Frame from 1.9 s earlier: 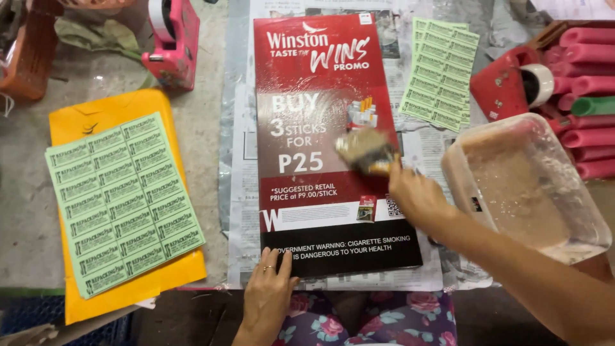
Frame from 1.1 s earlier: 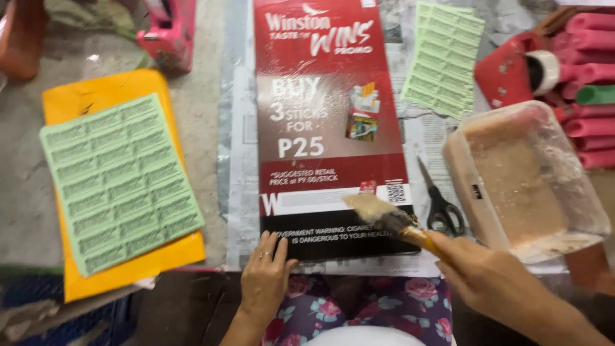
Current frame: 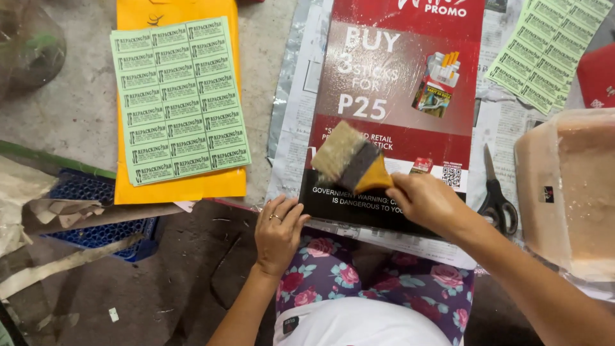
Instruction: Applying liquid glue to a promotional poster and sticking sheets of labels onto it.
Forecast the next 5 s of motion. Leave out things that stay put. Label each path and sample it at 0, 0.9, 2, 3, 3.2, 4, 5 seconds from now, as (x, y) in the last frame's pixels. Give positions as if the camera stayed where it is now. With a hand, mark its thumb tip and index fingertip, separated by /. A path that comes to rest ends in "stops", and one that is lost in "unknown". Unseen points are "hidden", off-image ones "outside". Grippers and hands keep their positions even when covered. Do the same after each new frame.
wide paintbrush with yellow handle: (361, 166) (473, 169) (485, 181) hidden hidden (565, 200) hidden
left hand: (309, 213)/(302, 205) (305, 218)/(310, 213) (303, 217)/(309, 211) (286, 211)/(290, 205) (239, 183)/(237, 176) (219, 155)/(220, 147) (215, 154)/(216, 155)
right hand: (387, 191)/(395, 193) (523, 188)/(518, 186) (541, 157)/(555, 172) unknown

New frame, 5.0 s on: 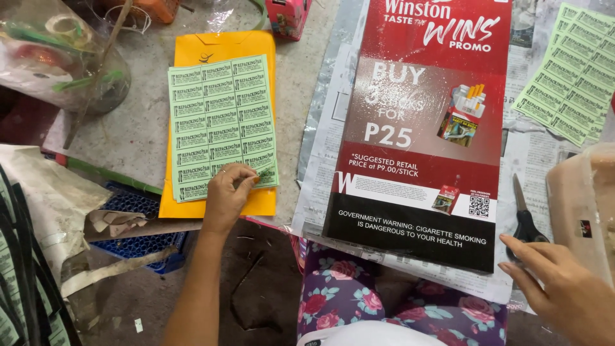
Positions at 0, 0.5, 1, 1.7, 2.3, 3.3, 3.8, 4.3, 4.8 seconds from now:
green label sheet: (223, 127) (224, 127) (224, 126) (222, 125) (229, 130) (248, 140) (246, 139) (247, 139) (211, 125)
left hand: (255, 178)/(256, 179) (255, 179)/(259, 180) (289, 158)/(267, 150) (281, 154)/(268, 152) (267, 155)/(265, 159) (287, 199)/(287, 192) (293, 200)/(289, 190) (276, 188)/(276, 187) (228, 192)/(226, 185)
right hand: (505, 269)/(501, 236) (500, 275)/(494, 240) (490, 277)/(485, 240) (490, 280)/(485, 243) (349, 227)/(337, 207) (302, 169)/(295, 164) (299, 170)/(290, 165) (297, 178)/(292, 167) (300, 151)/(298, 144)

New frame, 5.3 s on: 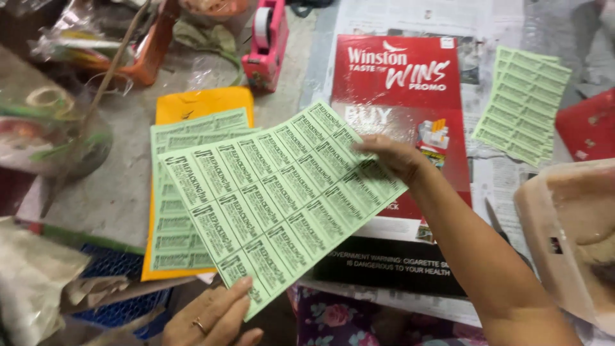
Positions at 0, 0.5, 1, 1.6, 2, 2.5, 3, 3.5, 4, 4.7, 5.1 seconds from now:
green label sheet: (281, 200) (404, 76) (400, 64) (396, 70) (393, 72) (394, 72) (395, 72) (397, 71) (399, 75) stops
green label sheet: (183, 226) (183, 226) (183, 226) (183, 226) (183, 226) (183, 226) (183, 226) (183, 226) (183, 226) (231, 230) (225, 228)
left hand: (261, 324)/(248, 300) (344, 113)/(344, 105) (347, 87)/(349, 80) (377, 64)/(370, 50) (380, 69)/(366, 52) (379, 67)/(363, 46) (358, 90)/(353, 60) (353, 102)/(348, 68) (272, 136)/(268, 141) (255, 270)/(252, 245) (247, 262)/(246, 250)
right hand: (360, 140)/(347, 153) (443, 87)/(449, 83) (439, 72)/(446, 65) (415, 60)/(425, 41) (406, 59)/(420, 44) (408, 61)/(421, 40) (407, 62)/(421, 40) (438, 109)/(439, 76) (488, 158)/(480, 127) (450, 307)/(428, 268) (453, 315)/(432, 276)

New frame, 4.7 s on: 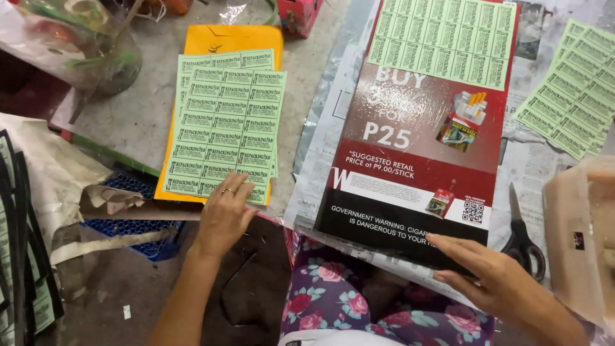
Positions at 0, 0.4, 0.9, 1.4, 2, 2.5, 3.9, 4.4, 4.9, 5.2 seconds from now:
green label sheet: (229, 135) (229, 133) (229, 132) (229, 133) (204, 122) (291, 177) hidden hidden (509, 178) (432, 150)
left hand: (256, 210)/(256, 185) (248, 201)/(250, 190) (238, 187)/(241, 181) (227, 169)/(228, 174) (193, 182)/(194, 173) unknown
right hand: (441, 277)/(427, 236) (442, 286)/(429, 246) (432, 283)/(419, 245) (419, 279)/(408, 246) (380, 234)/(366, 211) (393, 126)/(378, 139) unknown

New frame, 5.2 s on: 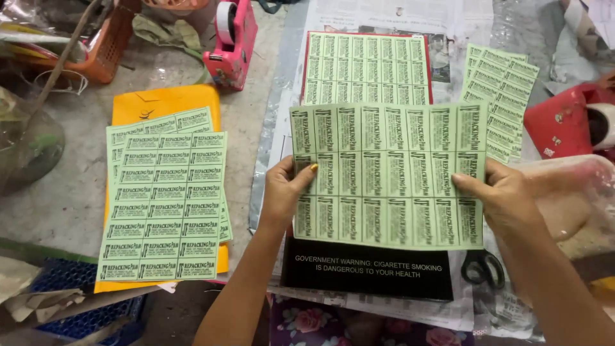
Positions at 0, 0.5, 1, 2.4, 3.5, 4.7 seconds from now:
green label sheet: (387, 176) (373, 160) (372, 152) (369, 154) stops
left hand: (317, 169)/(316, 164) (307, 150)/(309, 148) (308, 141)/(306, 136) (350, 146)/(335, 123) (367, 124)/(348, 98) (342, 159)/(326, 121)
right hand: (457, 179)/(454, 168) (428, 164)/(439, 146) (425, 158)/(437, 134) (383, 144)/(396, 123) stops

